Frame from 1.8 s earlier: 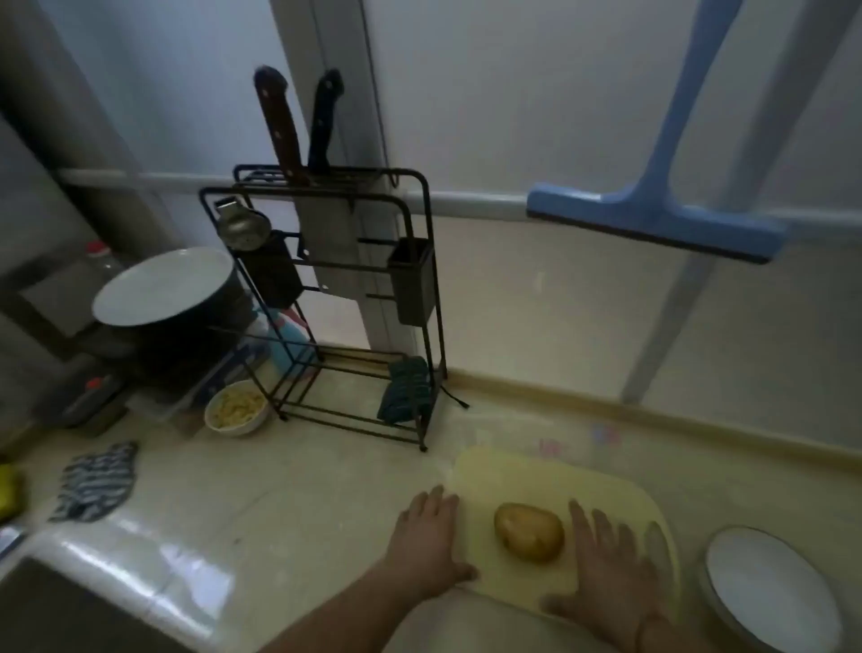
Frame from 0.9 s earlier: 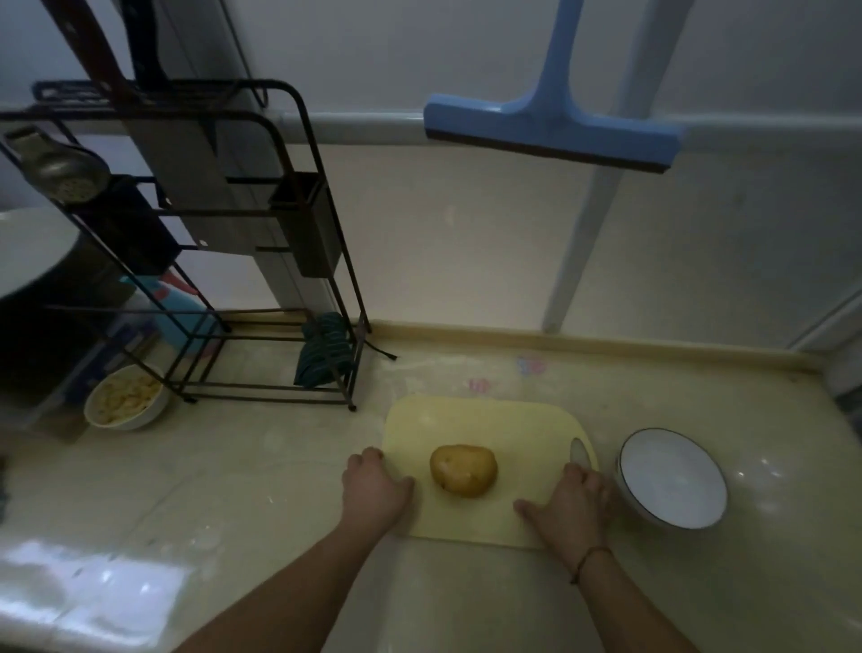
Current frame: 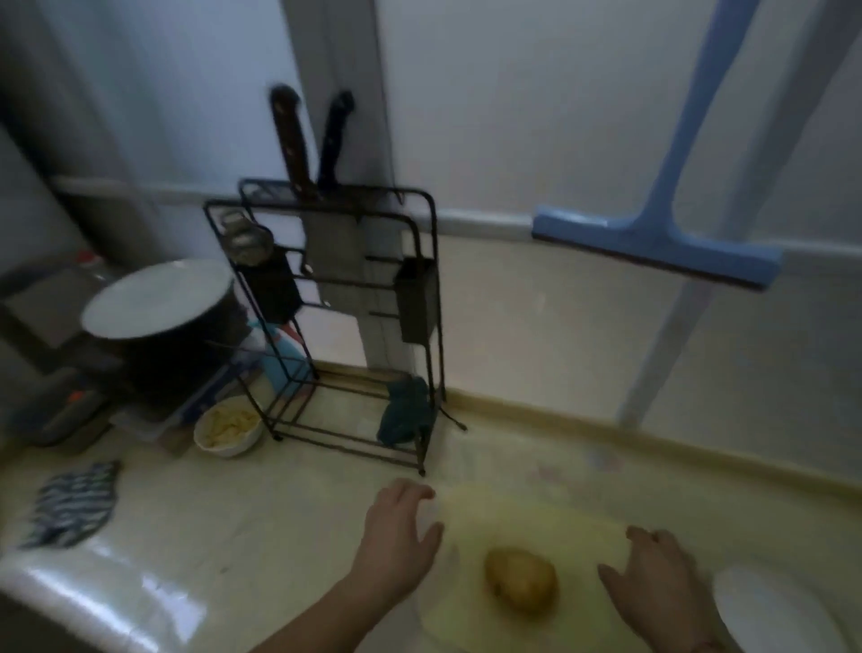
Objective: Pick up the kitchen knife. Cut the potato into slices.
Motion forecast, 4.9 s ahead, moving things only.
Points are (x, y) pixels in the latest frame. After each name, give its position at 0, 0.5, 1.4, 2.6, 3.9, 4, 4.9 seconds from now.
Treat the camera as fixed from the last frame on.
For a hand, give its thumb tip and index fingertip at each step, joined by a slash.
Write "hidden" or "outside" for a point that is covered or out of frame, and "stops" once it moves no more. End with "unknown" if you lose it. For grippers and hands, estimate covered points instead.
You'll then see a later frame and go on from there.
cleaver with brown wooden handle: (321, 225) (321, 225) (318, 115) (596, 559) (570, 574) (570, 576) (560, 602)
potato: (520, 580) (520, 580) (520, 580) (520, 580) (533, 543) (533, 544) (529, 563)
left hand: (444, 517)/(435, 487) (269, 164)/(251, 139) (282, 113)/(287, 98) (541, 527)/(542, 498) (542, 573)/(540, 525) (542, 574)/(540, 528) (542, 586)/(530, 539)
right hand: (589, 560)/(624, 531) (303, 119)/(316, 82) outside (653, 614)/outside (611, 609)/(607, 630) (617, 616)/(613, 637) (616, 633)/outside

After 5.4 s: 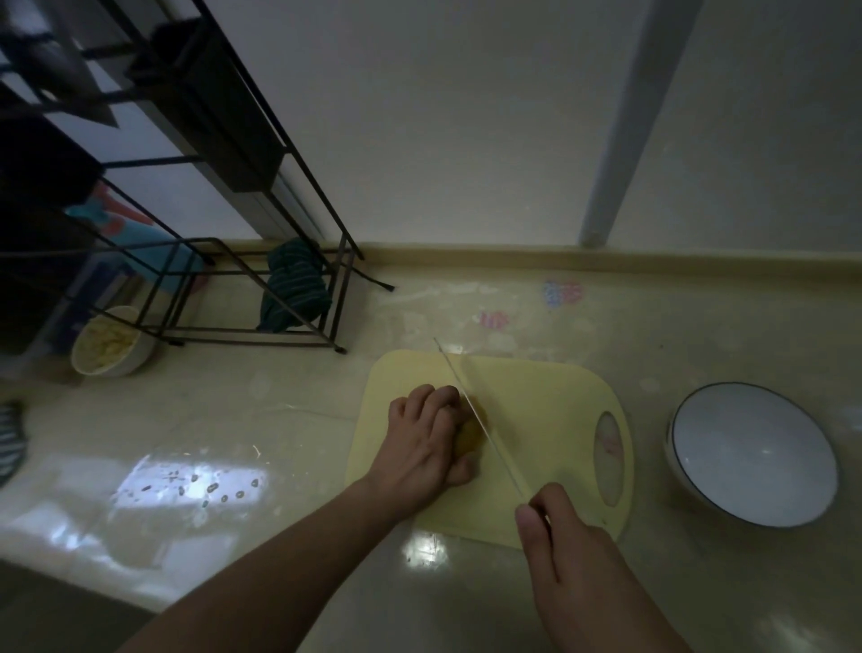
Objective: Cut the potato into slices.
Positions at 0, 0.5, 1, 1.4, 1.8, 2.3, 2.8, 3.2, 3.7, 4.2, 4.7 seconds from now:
cleaver with brown wooden handle: (498, 451) (492, 436) (498, 442) (506, 457) (500, 471) (497, 455) (497, 457) (481, 429) (510, 418) (503, 430) (497, 451)
potato: (462, 429) (463, 427) (464, 428) (464, 428) (464, 433) (461, 433) (462, 432) (463, 431) (460, 433) (458, 436) (449, 442)
left hand: (474, 450)/(460, 409) (474, 449)/(461, 405) (475, 452)/(462, 406) (475, 453)/(460, 410) (475, 453)/(463, 407) (474, 451)/(464, 404) (474, 450)/(462, 406) (476, 451)/(462, 406) (467, 450)/(461, 411) (467, 457)/(457, 417) (454, 460)/(445, 421)
right hand: (522, 496)/(534, 518) (511, 483)/(525, 507) (519, 492)/(527, 515) (541, 524)/(539, 536) (542, 545)/(537, 545) (543, 526)/(539, 532) (531, 520)/(534, 531) (498, 473)/(509, 493) (545, 450)/(543, 497) (535, 479)/(534, 501) (523, 513)/(531, 499)

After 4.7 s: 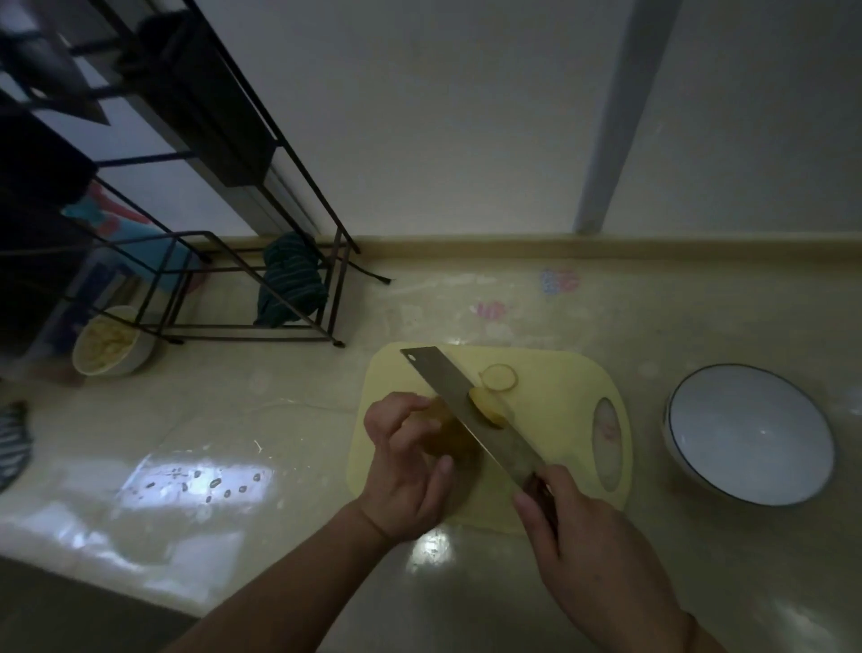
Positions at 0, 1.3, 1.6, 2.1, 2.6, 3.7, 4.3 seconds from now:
cleaver with brown wooden handle: (494, 438) (514, 411) (495, 427) (480, 442) (482, 423) stops
left hand: (452, 447)/(442, 409) (459, 446)/(454, 416) (457, 445)/(457, 414) (458, 448)/(460, 411) (461, 434)/(463, 402) (459, 427)/(442, 415) (460, 429)/(451, 411)
right hand: (521, 497)/(529, 483) (547, 455)/(536, 477) (531, 478)/(528, 504) (513, 496)/(520, 509) (518, 473)/(522, 492) (524, 490)/(516, 490) (508, 477)/(514, 493)

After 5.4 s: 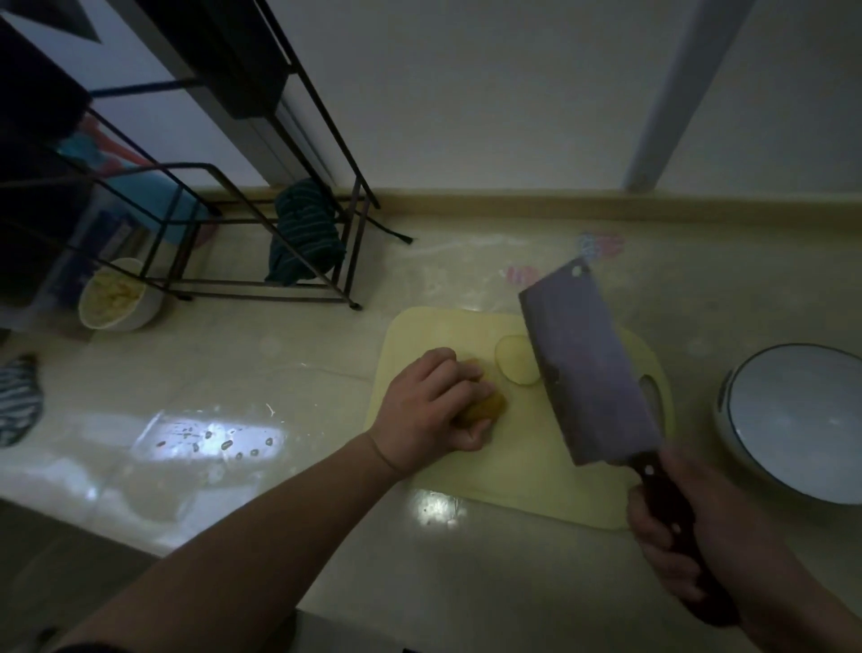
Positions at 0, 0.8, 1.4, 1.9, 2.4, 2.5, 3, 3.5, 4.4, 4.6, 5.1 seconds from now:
cleaver with brown wooden handle: (598, 397) (510, 417) (512, 405) (519, 393) (517, 393) (516, 395) (512, 397) (515, 406) (529, 387) (545, 393) (552, 372)
left hand: (489, 408)/(486, 378) (491, 409)/(482, 373) (488, 408)/(478, 372) (491, 407)/(484, 369) (492, 406)/(483, 370) (490, 407)/(481, 371) (484, 406)/(463, 383) (485, 401)/(464, 390) (486, 401)/(473, 384) stops
right hand: (649, 432)/(650, 529) (570, 508)/(556, 498) (582, 477)/(557, 473) (576, 457)/(564, 466) (595, 474)/(565, 466) (609, 487)/(563, 471) (609, 510)/(547, 472) (571, 471)/(545, 471) (576, 413)/(574, 468) (597, 417)/(603, 490) (605, 412)/(587, 466)

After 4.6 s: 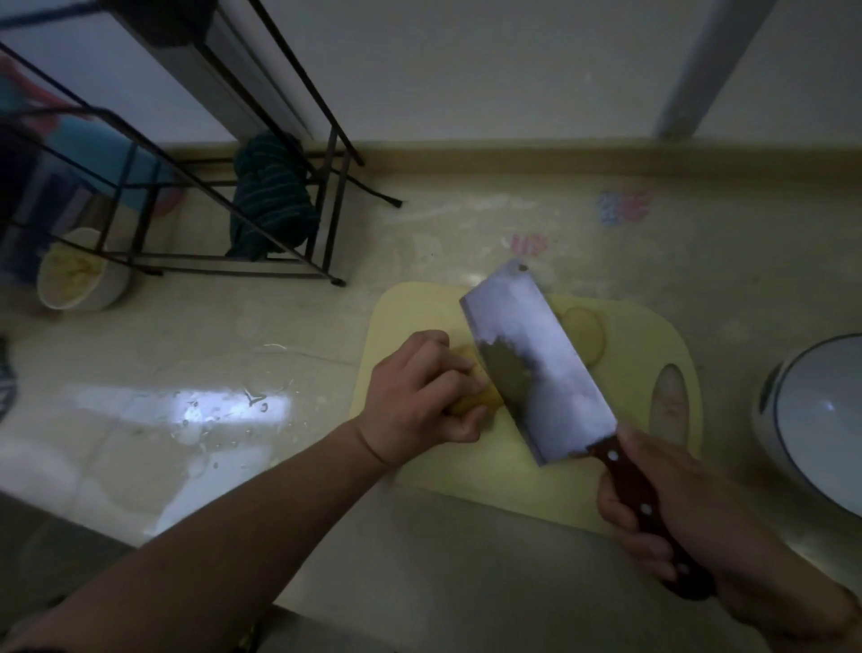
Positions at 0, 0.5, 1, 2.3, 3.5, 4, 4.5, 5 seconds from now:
cleaver with brown wooden handle: (552, 388) (561, 374) (502, 419) (495, 405) (547, 395) (535, 402) (491, 434) (489, 424)
left hand: (485, 392)/(471, 375) (488, 393)/(474, 373) (486, 390)/(466, 373) (482, 388)/(447, 380) (485, 394)/(462, 375) stops
right hand: (613, 418)/(617, 503) (628, 431)/(601, 489) (602, 559)/(549, 487) (586, 526)/(548, 464) (613, 427)/(627, 516) (604, 477)/(582, 485) (617, 619)/(548, 490) (614, 609)/(552, 490)

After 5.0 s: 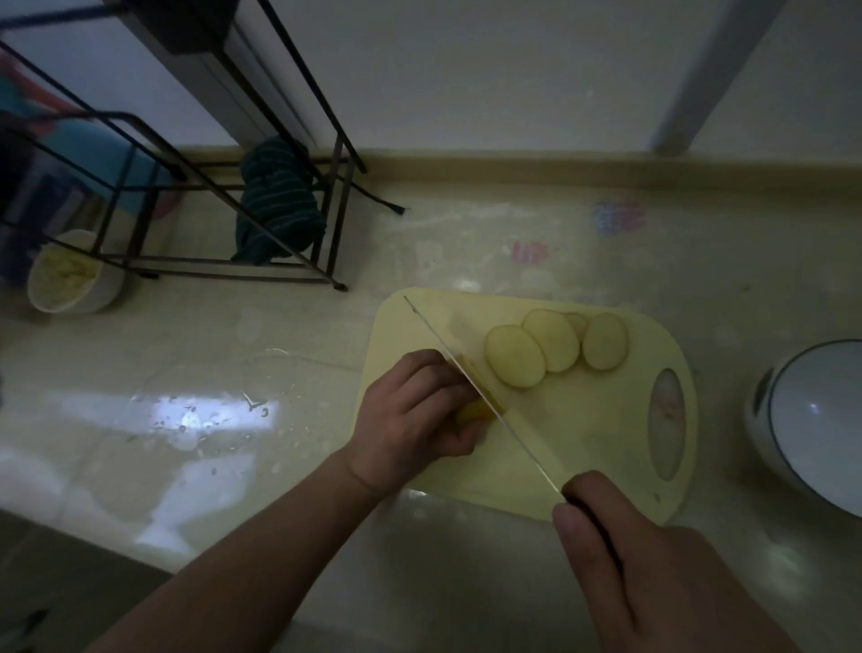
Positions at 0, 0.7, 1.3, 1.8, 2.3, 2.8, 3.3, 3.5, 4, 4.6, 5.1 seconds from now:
cleaver with brown wooden handle: (506, 425) (495, 408) (502, 412) (552, 399) (569, 387) (494, 435) (493, 435) (494, 436) (489, 429) (512, 451) (518, 467)
left hand: (483, 400)/(472, 378) (479, 400)/(454, 388) (485, 404)/(465, 381) (483, 402)/(466, 385) (483, 402)/(468, 383) (470, 405)/(458, 386) (469, 402)/(455, 393) (469, 401)/(458, 388) (468, 394)/(450, 383) (475, 402)/(446, 392) (473, 402)/(442, 390)
right hand: (644, 599)/(564, 490) (578, 495)/(553, 471) (548, 491)/(544, 488) (617, 425)/(621, 507) (641, 443)/(632, 523) (604, 567)/(545, 503) (609, 588)/(546, 495) (614, 600)/(551, 500) (627, 600)/(550, 501) (606, 619)/(563, 534) (644, 644)/(559, 535)

